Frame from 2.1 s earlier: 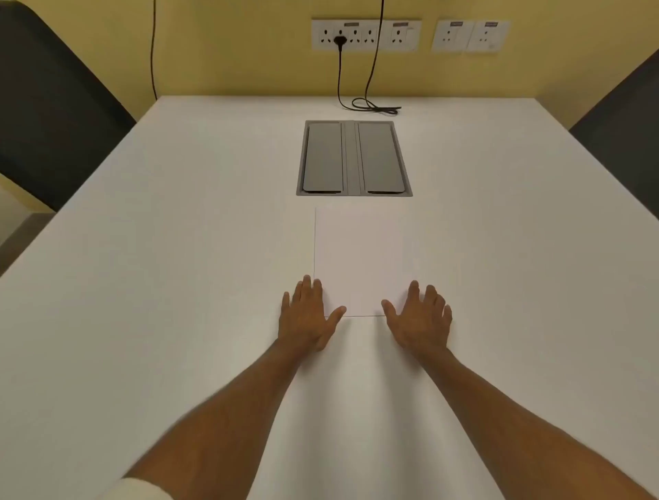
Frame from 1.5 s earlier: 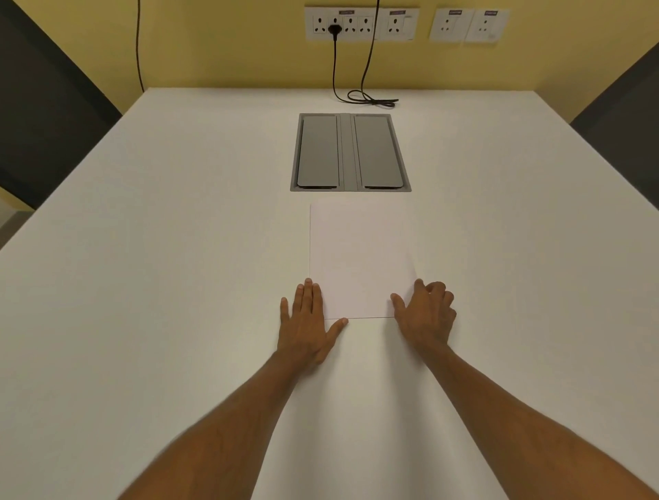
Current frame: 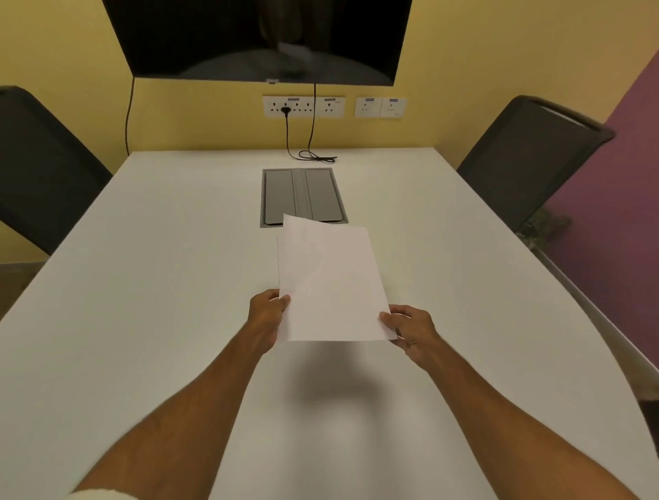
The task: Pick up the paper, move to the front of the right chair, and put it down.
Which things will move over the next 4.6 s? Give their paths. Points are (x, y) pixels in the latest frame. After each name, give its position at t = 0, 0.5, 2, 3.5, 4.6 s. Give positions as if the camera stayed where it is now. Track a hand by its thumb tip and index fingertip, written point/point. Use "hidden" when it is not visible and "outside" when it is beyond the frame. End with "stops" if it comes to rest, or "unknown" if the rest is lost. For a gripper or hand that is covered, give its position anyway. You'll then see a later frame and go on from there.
white paper sheet: (332, 280) (433, 327) outside outside (601, 126)
left hand: (288, 300)/(293, 296) (365, 329)/(370, 328) outside outside (607, 137)/(592, 137)
right hand: (382, 317)/(383, 311) (484, 371)/(486, 360) outside outside (640, 126)/(635, 125)

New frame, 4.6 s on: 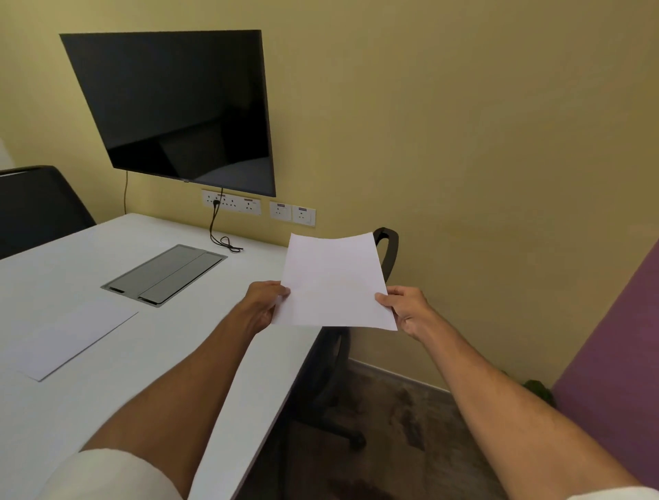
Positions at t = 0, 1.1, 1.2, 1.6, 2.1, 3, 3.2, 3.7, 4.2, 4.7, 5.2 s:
white paper sheet: (334, 281) (283, 240) (278, 244) (263, 269) (261, 292) (264, 303) (263, 303) (263, 304) (264, 304) (266, 298) (269, 293)
left hand: (289, 296)/(290, 291) (261, 268)/(259, 264) (258, 275)/(255, 271) (254, 304)/(248, 300) (257, 323)/(250, 322) (259, 333)/(254, 330) (258, 334)/(253, 329) (261, 330)/(250, 333) (256, 327)/(245, 338) (264, 317)/(236, 318) (239, 291)/(206, 295)
right hand: (375, 297)/(377, 294) (311, 247)/(310, 244) (305, 251)/(304, 247) (288, 274)/(286, 270) (284, 293)/(282, 288) (286, 302)/(283, 298) (286, 302)/(283, 297) (285, 303)/(282, 297) (284, 302)/(284, 295) (278, 299)/(272, 285) (241, 284)/(234, 268)

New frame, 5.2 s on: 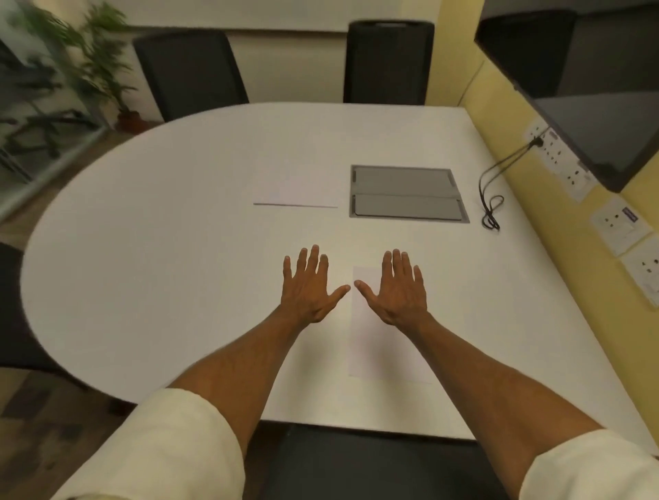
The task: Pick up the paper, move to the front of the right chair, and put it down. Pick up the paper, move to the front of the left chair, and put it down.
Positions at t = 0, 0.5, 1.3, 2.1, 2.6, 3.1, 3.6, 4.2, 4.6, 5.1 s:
left hand: (350, 285)/(327, 255) (105, 260)/(68, 230) outside outside outside outside outside (79, 95)/(99, 88) (127, 110)/(150, 104) (169, 119)/(193, 116)
right hand: (362, 282)/(393, 254) (118, 257)/(167, 220) outside outside outside outside outside (75, 97)/(98, 102) (123, 112)/(140, 121) (162, 121)/(175, 134)

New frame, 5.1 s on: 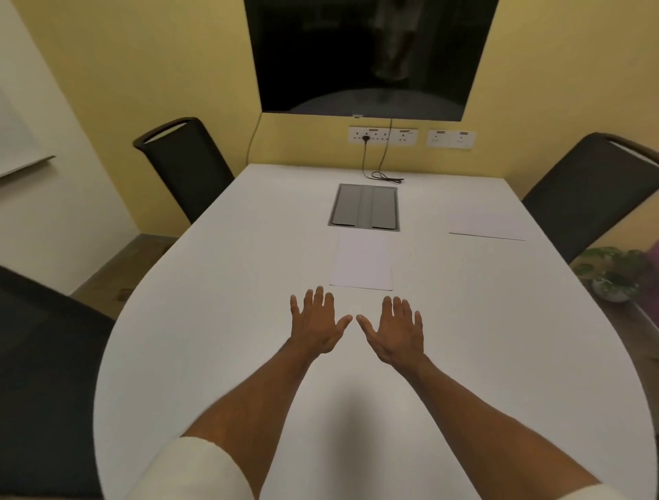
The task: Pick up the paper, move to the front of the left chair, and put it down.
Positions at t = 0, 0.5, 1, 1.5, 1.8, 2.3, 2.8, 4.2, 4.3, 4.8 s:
white paper sheet: (362, 260) (362, 260) (362, 260) (362, 260) (362, 260) (362, 260) (362, 261) (410, 281) (427, 293) (571, 378)
left hand: (348, 312)/(327, 291) (354, 282)/(340, 264) (357, 280)/(344, 265) (356, 289)/(345, 275) (357, 296)/(345, 278) (357, 295)/(345, 277) (356, 295)/(345, 278) (360, 288)/(365, 281) (374, 302)/(381, 295) (508, 369)/(512, 368)
right hand: (362, 315)/(390, 297) (364, 282)/(392, 272) (374, 282)/(395, 275) (374, 284)/(396, 278) (374, 285)/(392, 282) (377, 284)/(391, 281) (387, 280)/(390, 280) (446, 311)/(450, 311) (466, 323)/(471, 320) outside

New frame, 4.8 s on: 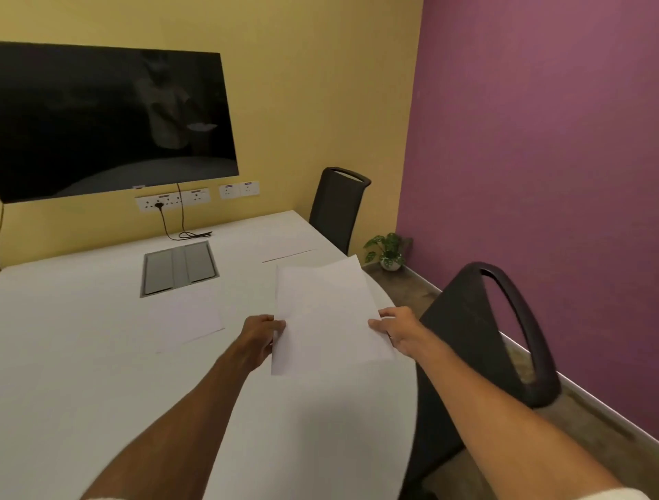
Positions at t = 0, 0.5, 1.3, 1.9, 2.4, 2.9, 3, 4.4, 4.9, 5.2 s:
white paper sheet: (325, 316) (433, 293) (379, 272) (335, 304) (320, 346) (325, 372) (325, 373) (328, 379) stops
left hand: (284, 329)/(287, 328) (394, 302)/(386, 301) (357, 290)/(352, 289) (337, 331)/(332, 330) (331, 372)/(321, 376) (331, 398)/(322, 402) (331, 399)/(323, 404) (360, 397)/(311, 396) stops
right hand: (368, 324)/(369, 320) (489, 306)/(486, 304) (418, 270)/(415, 266) (371, 290)/(367, 286) (353, 326)/(350, 321) (352, 351)/(350, 346) (353, 353)/(350, 347) (366, 369)/(330, 352) stops

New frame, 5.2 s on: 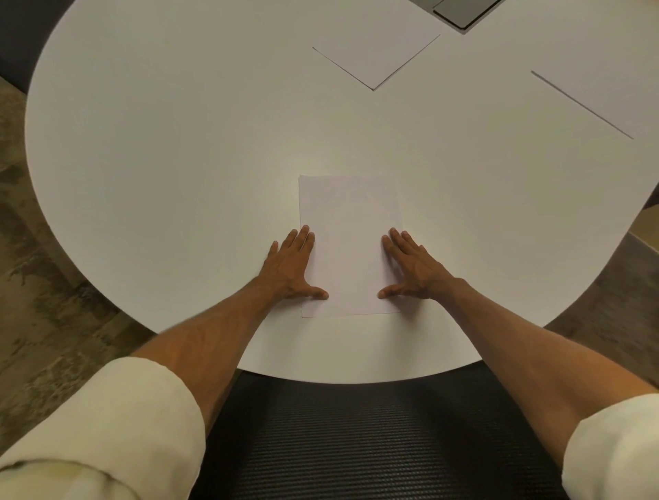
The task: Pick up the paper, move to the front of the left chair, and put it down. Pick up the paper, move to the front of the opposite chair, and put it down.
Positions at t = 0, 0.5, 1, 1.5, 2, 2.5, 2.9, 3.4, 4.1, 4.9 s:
left hand: (329, 294)/(310, 230) (329, 294)/(309, 230) (332, 287)/(312, 226) (325, 221)/(295, 174) (214, 217)/(179, 156) outside outside (4, 33)/outside outside (287, 3)/outside
right hand: (377, 294)/(387, 235) (377, 294)/(387, 234) (379, 289)/(393, 230) (398, 220)/(435, 176) (245, 204)/(305, 129) outside outside (13, 27)/outside outside (300, 16)/(349, 20)

